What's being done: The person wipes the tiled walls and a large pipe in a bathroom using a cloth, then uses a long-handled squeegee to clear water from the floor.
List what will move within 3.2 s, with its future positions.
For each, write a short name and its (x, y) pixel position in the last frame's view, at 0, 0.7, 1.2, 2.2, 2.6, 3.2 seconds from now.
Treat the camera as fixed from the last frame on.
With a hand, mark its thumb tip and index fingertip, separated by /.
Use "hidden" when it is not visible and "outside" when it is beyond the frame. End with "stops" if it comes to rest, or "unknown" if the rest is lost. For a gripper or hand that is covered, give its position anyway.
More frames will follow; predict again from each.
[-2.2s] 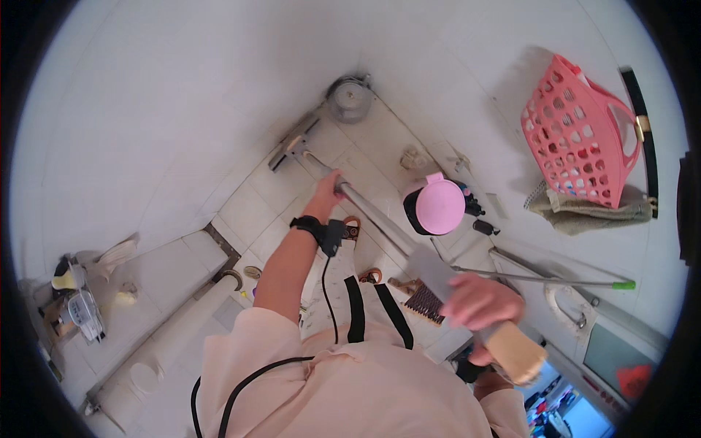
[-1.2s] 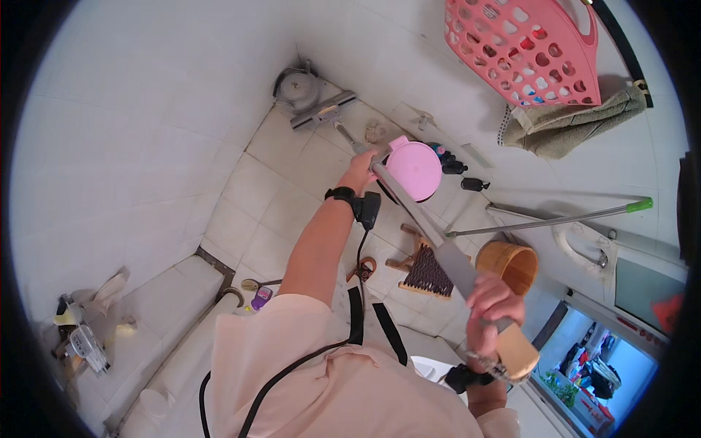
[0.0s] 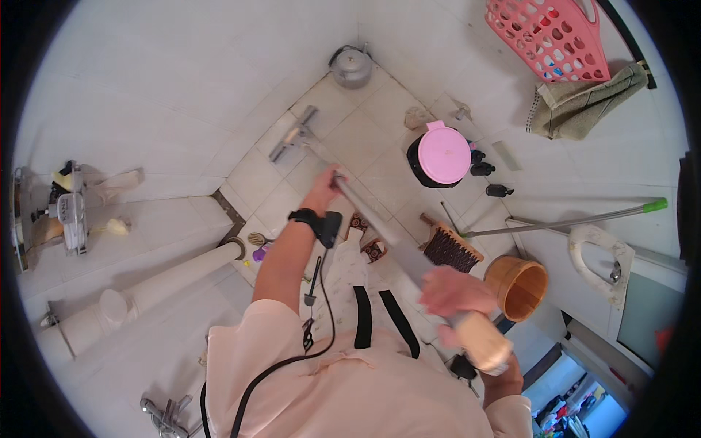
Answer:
long-handled gray squeegee mop: (357, 201) (435, 258) (351, 210) (376, 213) (362, 220) (432, 264)
left hand: (341, 168)/(339, 170) (421, 236)/(421, 236) (356, 214)/(357, 188) (379, 191)/(382, 191) (351, 184)/(355, 191) (419, 228)/(420, 226)
right hand: (436, 328)/(444, 316) (544, 404)/(554, 382) (486, 397)/(502, 363) (511, 410)/(534, 376) (457, 343)/(463, 335) (593, 384)/(604, 360)

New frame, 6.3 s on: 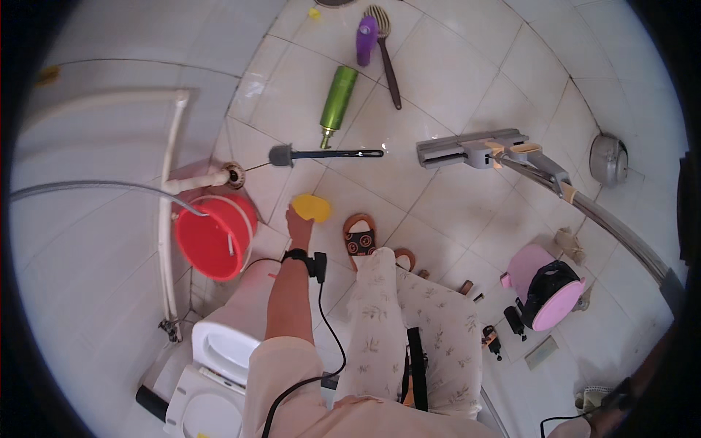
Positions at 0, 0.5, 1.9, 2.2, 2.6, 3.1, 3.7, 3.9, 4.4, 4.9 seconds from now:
left hand: (313, 218)/(291, 202) (302, 216)/(308, 217) unknown

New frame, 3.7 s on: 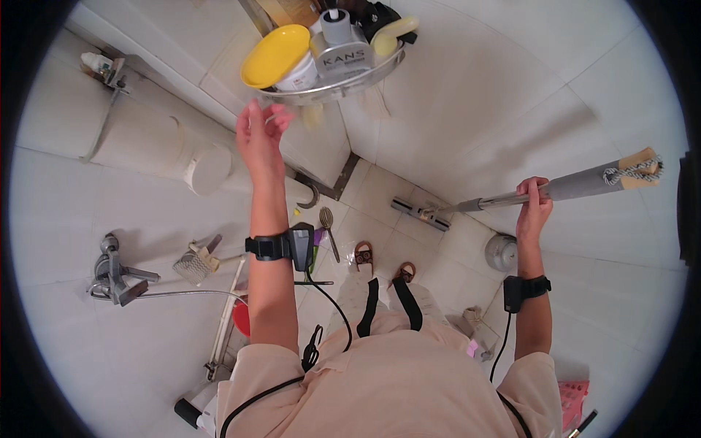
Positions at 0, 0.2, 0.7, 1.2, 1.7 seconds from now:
long-handled gray squeegee mop: (504, 199) (492, 207) (472, 224) (445, 232) (464, 262)
left hand: (251, 106)/(262, 101) (331, 167)/(338, 170) (437, 206)/(439, 209) (406, 205)/(408, 209) (420, 233)/(417, 232)
right hand: (531, 180)/(531, 183) (522, 186)/(527, 200) (529, 239)/(524, 240) (532, 329)/(540, 284) (547, 343)/(546, 333)

